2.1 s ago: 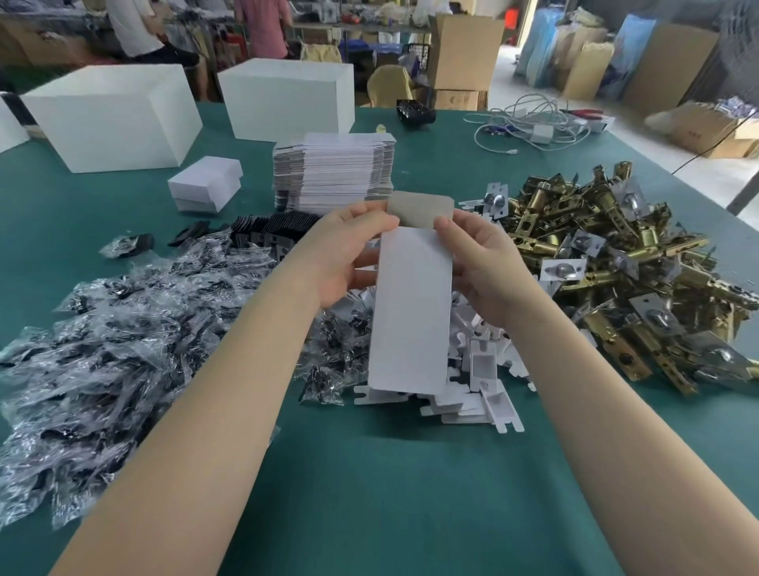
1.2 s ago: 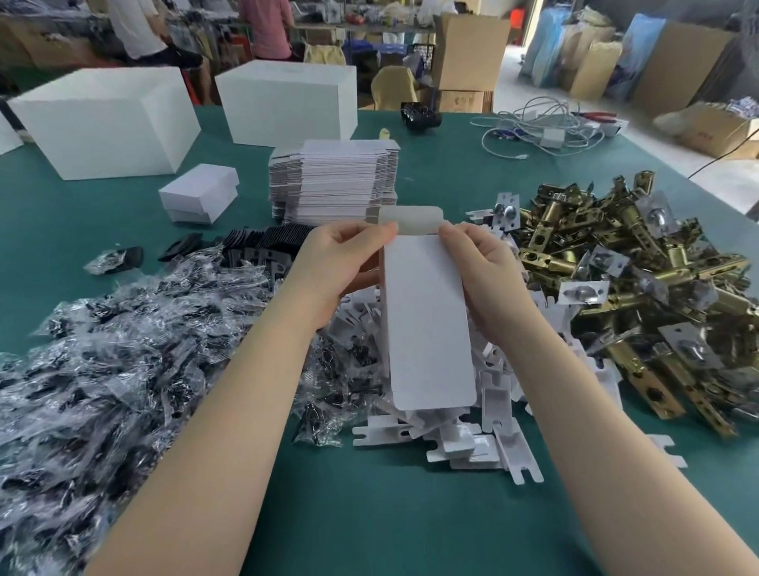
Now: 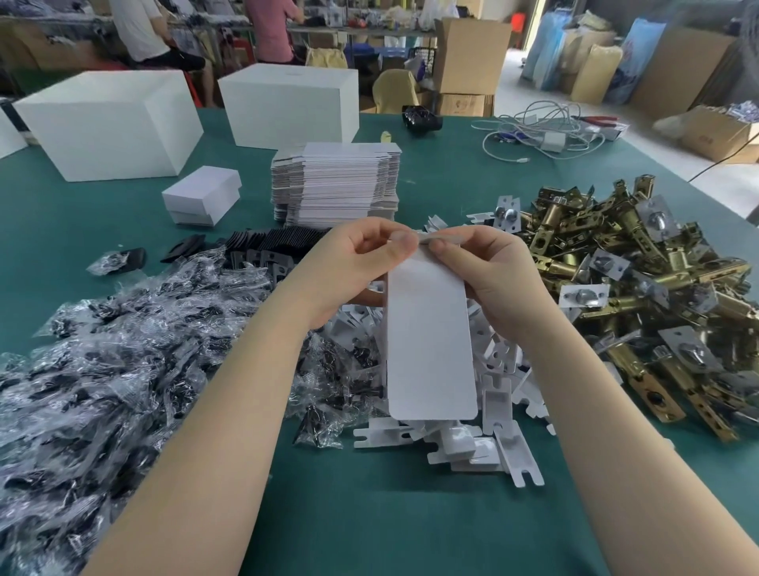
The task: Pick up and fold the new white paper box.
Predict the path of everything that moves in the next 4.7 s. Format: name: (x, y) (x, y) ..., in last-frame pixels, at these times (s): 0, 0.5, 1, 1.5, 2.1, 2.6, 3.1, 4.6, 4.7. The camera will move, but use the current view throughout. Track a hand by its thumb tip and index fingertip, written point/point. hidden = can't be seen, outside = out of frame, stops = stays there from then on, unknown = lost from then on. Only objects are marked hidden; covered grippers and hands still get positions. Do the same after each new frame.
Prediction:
small white paper box: (428, 315) (430, 319) (426, 320) (428, 325) (409, 314) (412, 304) (418, 287) (421, 265) (415, 268)
left hand: (419, 233)/(426, 239) (417, 233)/(422, 243) (421, 249)/(422, 238) (431, 281)/(433, 229) (410, 236)/(419, 228) (400, 224)/(407, 214) (406, 215)/(414, 203) (400, 170)/(409, 165) (398, 171)/(408, 167)
right hand: (431, 246)/(427, 246) (433, 233)/(421, 247) (424, 248)/(424, 245) (432, 242)/(437, 242) (434, 234)/(428, 234) (433, 223)/(427, 220) (440, 212)/(441, 208) (466, 174)/(461, 171) (464, 181)/(454, 178)

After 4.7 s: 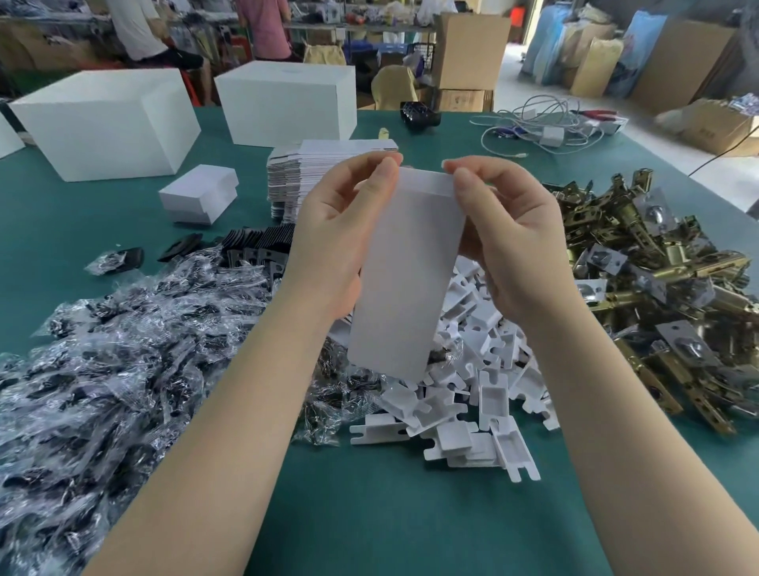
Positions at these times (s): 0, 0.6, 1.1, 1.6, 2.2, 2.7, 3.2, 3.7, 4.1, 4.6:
small white paper box: (409, 264) (405, 263) (415, 258) (416, 257) (404, 256) (386, 253) (388, 251) (385, 242) (383, 249) (386, 259)
left hand: (391, 166)/(401, 163) (469, 233)/(390, 141) (458, 286)/(433, 152) (458, 281)/(428, 146) (450, 266)/(412, 159) (433, 256)/(395, 164) (433, 260)/(398, 159) (424, 252)/(381, 144) (427, 249)/(387, 157) (434, 244)/(391, 173)
right hand: (458, 176)/(447, 173) (450, 187)/(453, 189) (434, 192)/(444, 190) (436, 182)/(429, 166) (421, 197)/(414, 158) (438, 185)/(430, 172) (438, 186)/(432, 175) (435, 182)/(434, 200) (434, 187)/(440, 204) (413, 210)/(422, 197)

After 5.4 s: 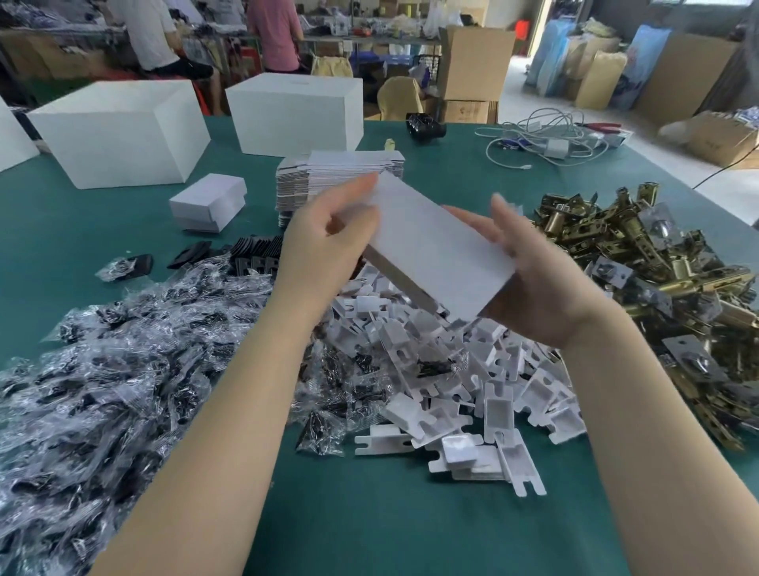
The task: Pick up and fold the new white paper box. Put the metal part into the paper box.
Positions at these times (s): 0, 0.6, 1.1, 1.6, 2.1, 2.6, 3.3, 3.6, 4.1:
small white paper box: (434, 249) (422, 238) (424, 258) (426, 288) (409, 279) (431, 276) stops
left hand: (375, 206)/(385, 176) (386, 188)/(407, 184) (417, 248)/(401, 172) (398, 223)/(406, 209) (372, 198)/(382, 208) (386, 198)/(382, 202) (435, 271)/(434, 203) (436, 271)/(434, 207) (438, 274)/(440, 210)
right hand: (473, 210)/(433, 218) (429, 232)/(456, 194) (445, 228)/(461, 179) (477, 213)/(464, 218) (467, 215)/(461, 228) (451, 216)/(445, 231) (548, 240)/(549, 241) (542, 260)/(546, 268) (541, 275)/(550, 268)

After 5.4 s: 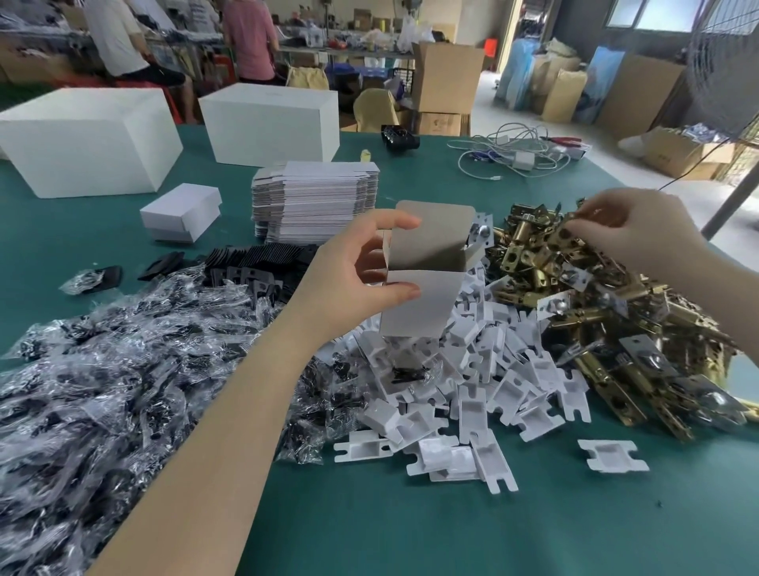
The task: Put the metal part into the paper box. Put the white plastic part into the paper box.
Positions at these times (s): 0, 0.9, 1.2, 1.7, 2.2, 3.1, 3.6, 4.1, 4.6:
small white paper box: (422, 289) (415, 287) (414, 287) (415, 287) (415, 284) (375, 243) (376, 245) (402, 271) (412, 278)
brass door latch: (548, 242) (430, 228) (414, 245) hidden hidden hidden hidden hidden hidden
left hand: (420, 292)/(418, 224) (417, 292)/(407, 214) (415, 292)/(407, 216) (420, 292)/(409, 216) (407, 316)/(410, 276) (376, 257)/(365, 234) (392, 258)/(382, 240) (415, 299)/(408, 263) (414, 308)/(404, 270)
right hand: (563, 225)/(573, 222) (443, 201)/(444, 186) (405, 245)/(417, 235) (441, 192)/(451, 169) (461, 224)/(448, 236) (459, 340)/(450, 308) (412, 278)/(410, 273) (441, 335)/(440, 302) (449, 340)/(448, 318)

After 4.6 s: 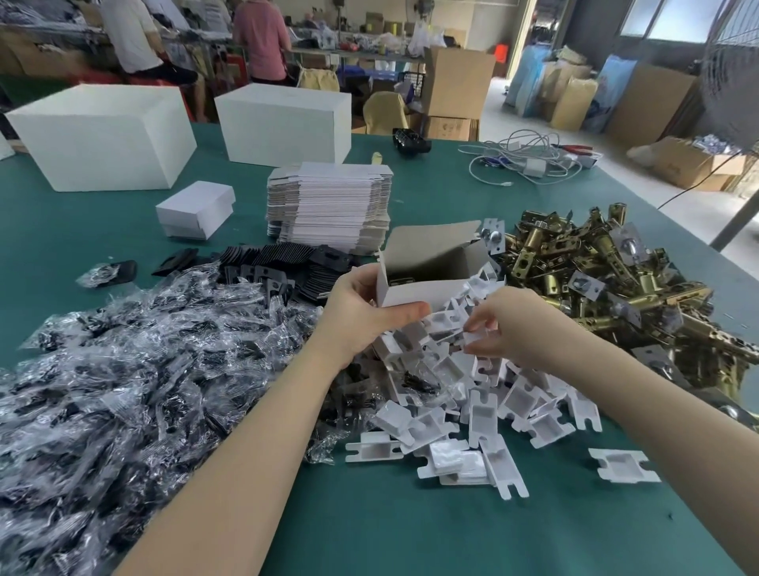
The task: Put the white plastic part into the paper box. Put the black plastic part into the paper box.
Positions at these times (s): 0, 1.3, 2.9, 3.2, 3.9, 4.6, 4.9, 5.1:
small white paper box: (427, 281) (413, 279) (415, 274) (417, 276) (396, 280) (406, 270) stops
white plastic part: (479, 335) (443, 239) hidden hidden hidden hidden hidden hidden
black plastic plate with holes: hidden hidden hidden hidden (295, 177) (494, 213) (507, 218) (505, 221)
left hand: (428, 311)/(420, 274) (420, 305)/(416, 279) (410, 296)/(404, 277) (409, 299)/(402, 278) (399, 315)/(401, 284) (417, 294)/(402, 267) stops
right hand: (460, 345)/(459, 322) (437, 242)/(421, 224) unknown

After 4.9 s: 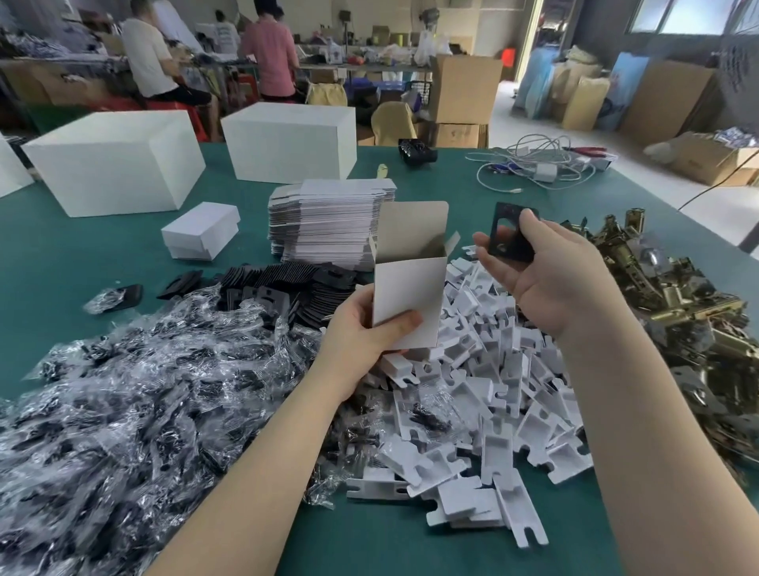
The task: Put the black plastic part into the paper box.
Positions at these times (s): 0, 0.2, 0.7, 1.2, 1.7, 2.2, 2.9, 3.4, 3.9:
black plastic plate with holes: (514, 233) (511, 236) (552, 186) (443, 221) (499, 211) (469, 239) (414, 261) hidden hidden
right hand: (518, 214)/(505, 223) (514, 214)/(496, 207) (543, 200)/(539, 189) (451, 217)/(450, 200) (479, 221)/(496, 196) (461, 259)/(458, 224) (419, 257)/(387, 254) (415, 275)/(395, 275) (413, 292)/(391, 276)

